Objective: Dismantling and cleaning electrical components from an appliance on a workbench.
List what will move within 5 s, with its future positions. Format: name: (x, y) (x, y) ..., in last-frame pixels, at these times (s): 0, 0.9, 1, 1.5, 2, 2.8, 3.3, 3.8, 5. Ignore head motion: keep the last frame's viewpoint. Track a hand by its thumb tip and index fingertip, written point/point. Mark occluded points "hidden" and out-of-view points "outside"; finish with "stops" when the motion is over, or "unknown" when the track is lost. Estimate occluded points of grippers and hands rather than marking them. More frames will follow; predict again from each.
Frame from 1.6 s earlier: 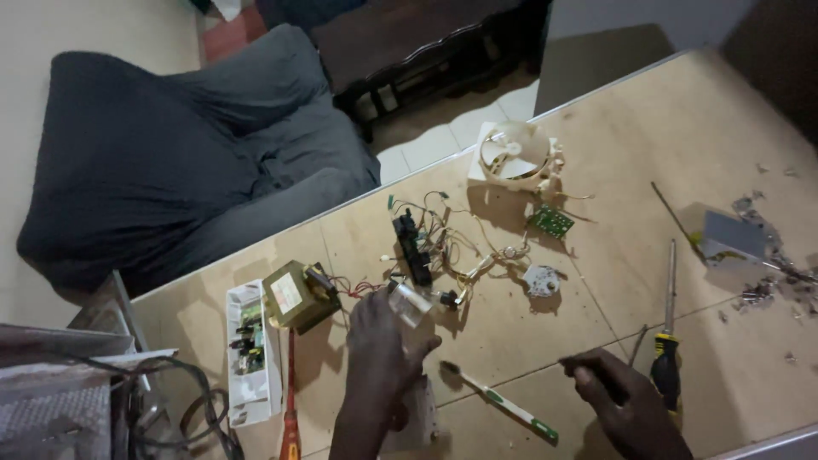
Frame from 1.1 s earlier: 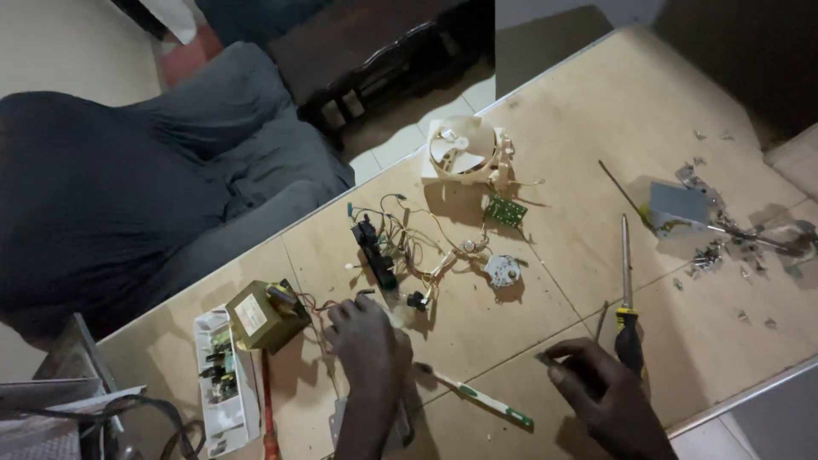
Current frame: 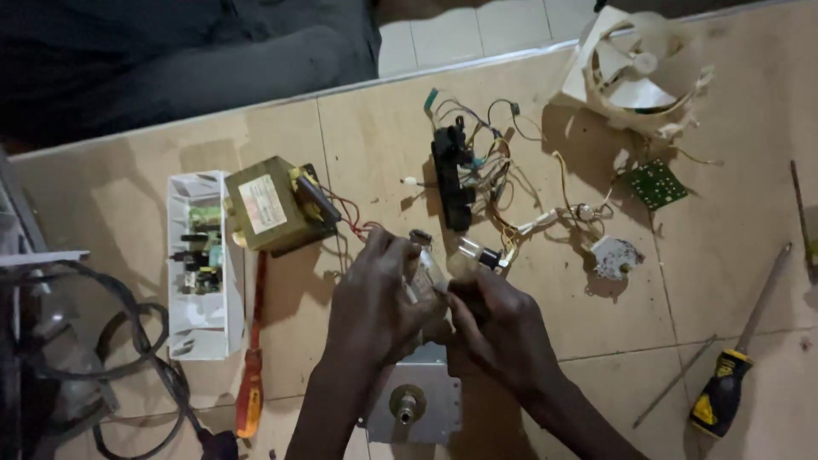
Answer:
small piece of sandpaper: (442, 289) (443, 288) (453, 297) (440, 278) (456, 301) (443, 275) (446, 300) (453, 298) (436, 273)

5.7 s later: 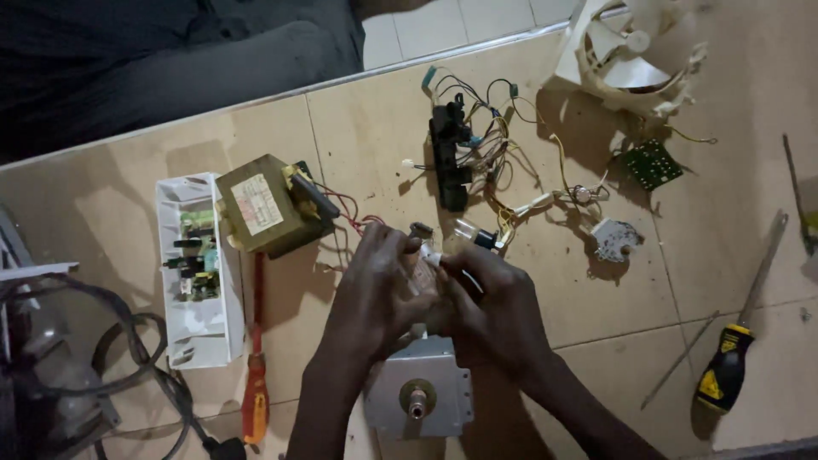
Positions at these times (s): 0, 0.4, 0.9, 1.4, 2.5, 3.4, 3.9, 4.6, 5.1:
silver metal capacitor: (423, 271) (419, 273) (418, 270) (420, 268) (416, 265) (409, 295) (430, 282) stops
square metal magnetron: (419, 395) (419, 395) (419, 395) (419, 395) (419, 395) (419, 395) (419, 395) (315, 370) (304, 384)
small piece of sandpaper: (435, 259) (430, 267) (443, 274) hidden hidden hidden (567, 310) hidden hidden
left hand: (431, 292)/(411, 245) (432, 291)/(409, 247) (430, 294)/(411, 245) (426, 310)/(414, 246) (423, 307)/(411, 245) (429, 311)/(411, 251) (387, 332)/(382, 278) (370, 398)/(300, 341) (414, 353)/(418, 322)
right hand: (448, 280)/(453, 269) (445, 291)/(449, 279) (451, 287)/(454, 273) (434, 297)/(441, 287) (425, 291)/(438, 285) (439, 307)/(435, 289) (585, 321)/(577, 317) (549, 332)/(553, 343) (411, 309)/(445, 269)

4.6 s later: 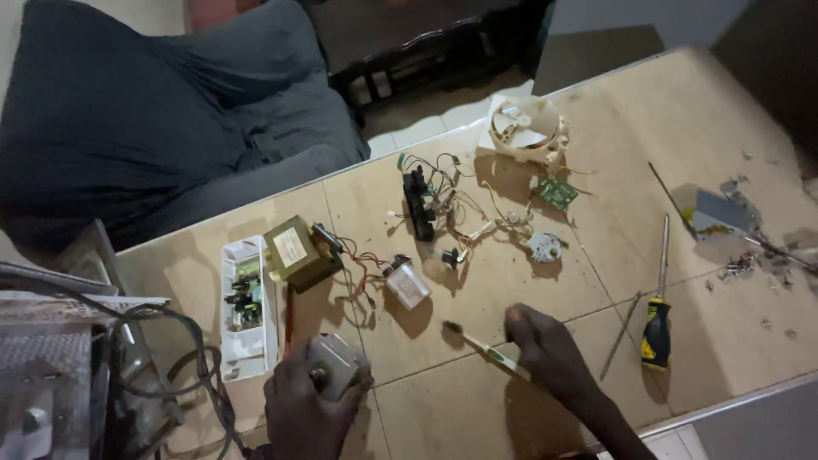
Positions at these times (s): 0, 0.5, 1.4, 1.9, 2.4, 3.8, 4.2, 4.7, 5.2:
square metal magnetron: (330, 368) (320, 382) stops
left hand: (373, 393)/(319, 344) (403, 350)/(409, 336) (367, 289)/(397, 264) (369, 286)/(393, 266) stops
right hand: (502, 322)/(511, 336) (399, 318)/(422, 287) (430, 310)/(437, 302) (427, 313)/(433, 301) (423, 316)/(426, 303) (416, 305)/(418, 293) (412, 304)/(411, 291) (416, 319)/(416, 316) (427, 312)/(435, 304)

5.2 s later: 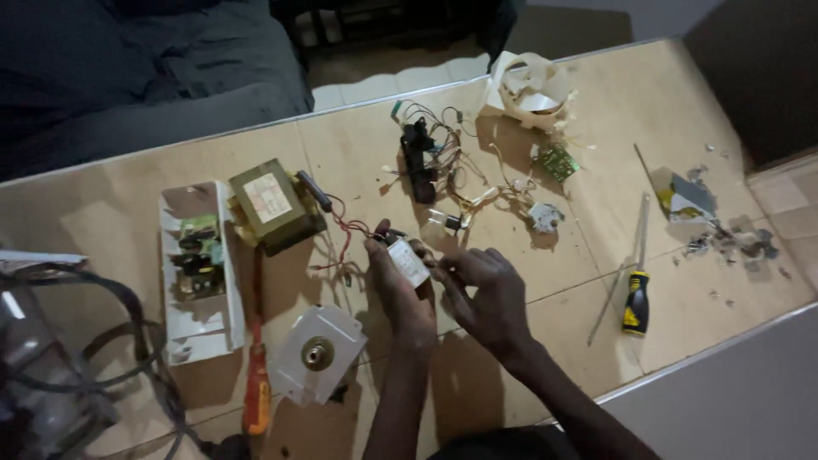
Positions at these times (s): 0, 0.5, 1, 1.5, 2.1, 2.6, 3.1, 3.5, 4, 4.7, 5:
silver metal capacitor: (408, 262) (407, 263) (407, 262) (406, 264) (405, 264) (397, 259) (392, 267) (395, 283) (395, 282) (384, 273) (377, 269)
left hand: (372, 245)/(391, 224) (374, 251)/(391, 230) (376, 248)/(392, 228) (370, 247)/(393, 224) (370, 249)/(395, 224) (370, 247)/(397, 229) (371, 251)/(386, 232) (366, 265)/(386, 246) (365, 264)/(388, 260) (355, 264)/(370, 252) (351, 263)/(370, 251)
right hand: (441, 277)/(449, 268) (422, 274)/(426, 264) (424, 274)/(429, 261) (413, 263)/(417, 253) (422, 261)/(421, 245) (412, 255)/(405, 249) (406, 265)/(401, 258) (407, 274)/(395, 264) (399, 271)/(388, 265) (394, 271)/(374, 254) (394, 242)/(391, 235)

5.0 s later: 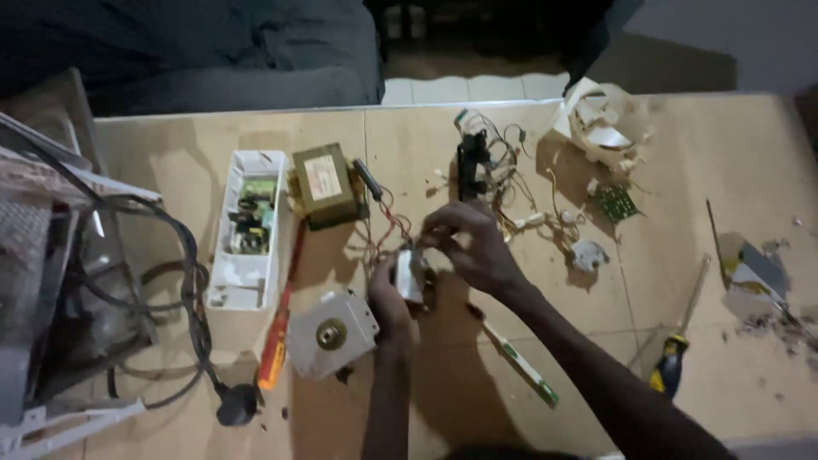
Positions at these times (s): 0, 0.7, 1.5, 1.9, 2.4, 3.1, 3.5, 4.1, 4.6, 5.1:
silver metal capacitor: (410, 276) (414, 294) (419, 293) hidden hidden (415, 305) (416, 302) (419, 296) (418, 294) (416, 285)
small piece of sandpaper: hidden hidden hidden hidden hidden hidden hidden (465, 275) (430, 282) hidden
left hand: (387, 264)/(408, 257) (388, 276)/(410, 267) (385, 282)/(403, 269) (393, 277)/(419, 269) (388, 281)/(413, 268) (382, 279)/(399, 278) (393, 280)/(430, 272) (391, 276)/(425, 256) (394, 277)/(425, 274) (397, 279)/(421, 275)
right hand: (431, 255)/(429, 248) (429, 291)/(417, 273) (428, 271)/(420, 263) (430, 286)/(415, 280) (418, 274)/(407, 270) (418, 288)/(412, 281) (426, 301)/(415, 295) (468, 268)/(472, 260) (437, 285)/(440, 275) (434, 292)/(431, 283)

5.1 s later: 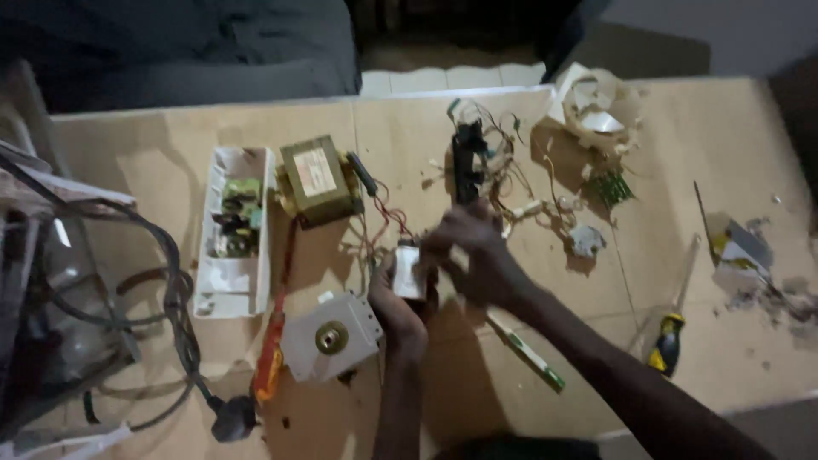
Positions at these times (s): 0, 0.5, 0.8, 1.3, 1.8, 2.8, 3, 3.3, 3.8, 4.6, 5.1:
silver metal capacitor: (409, 271) (410, 280) (413, 272) (402, 262) (414, 278) (423, 278) (424, 283) (432, 273) (443, 263) stops
small piece of sandpaper: hidden hidden hidden hidden (441, 281) (456, 287) (459, 288) (463, 289) hidden hidden hidden
left hand: (389, 266)/(413, 261) (389, 273)/(410, 263) (392, 267)/(416, 260) (380, 264)/(405, 254) (377, 267)/(406, 254) (395, 255)/(419, 253) (400, 272)/(423, 268) (406, 255)/(432, 251) (428, 240)/(436, 246) (429, 251)/(439, 252) (426, 242)/(433, 246)
right hand: (431, 277)/(428, 268) (425, 283)/(418, 274) (432, 272)/(420, 260) (428, 274)/(407, 254) (458, 295)/(457, 279) (452, 281)/(442, 274) (456, 291)/(453, 288) (473, 292)/(479, 284) (471, 287)/(480, 277) (498, 300)/(505, 294) (471, 282)/(477, 275)

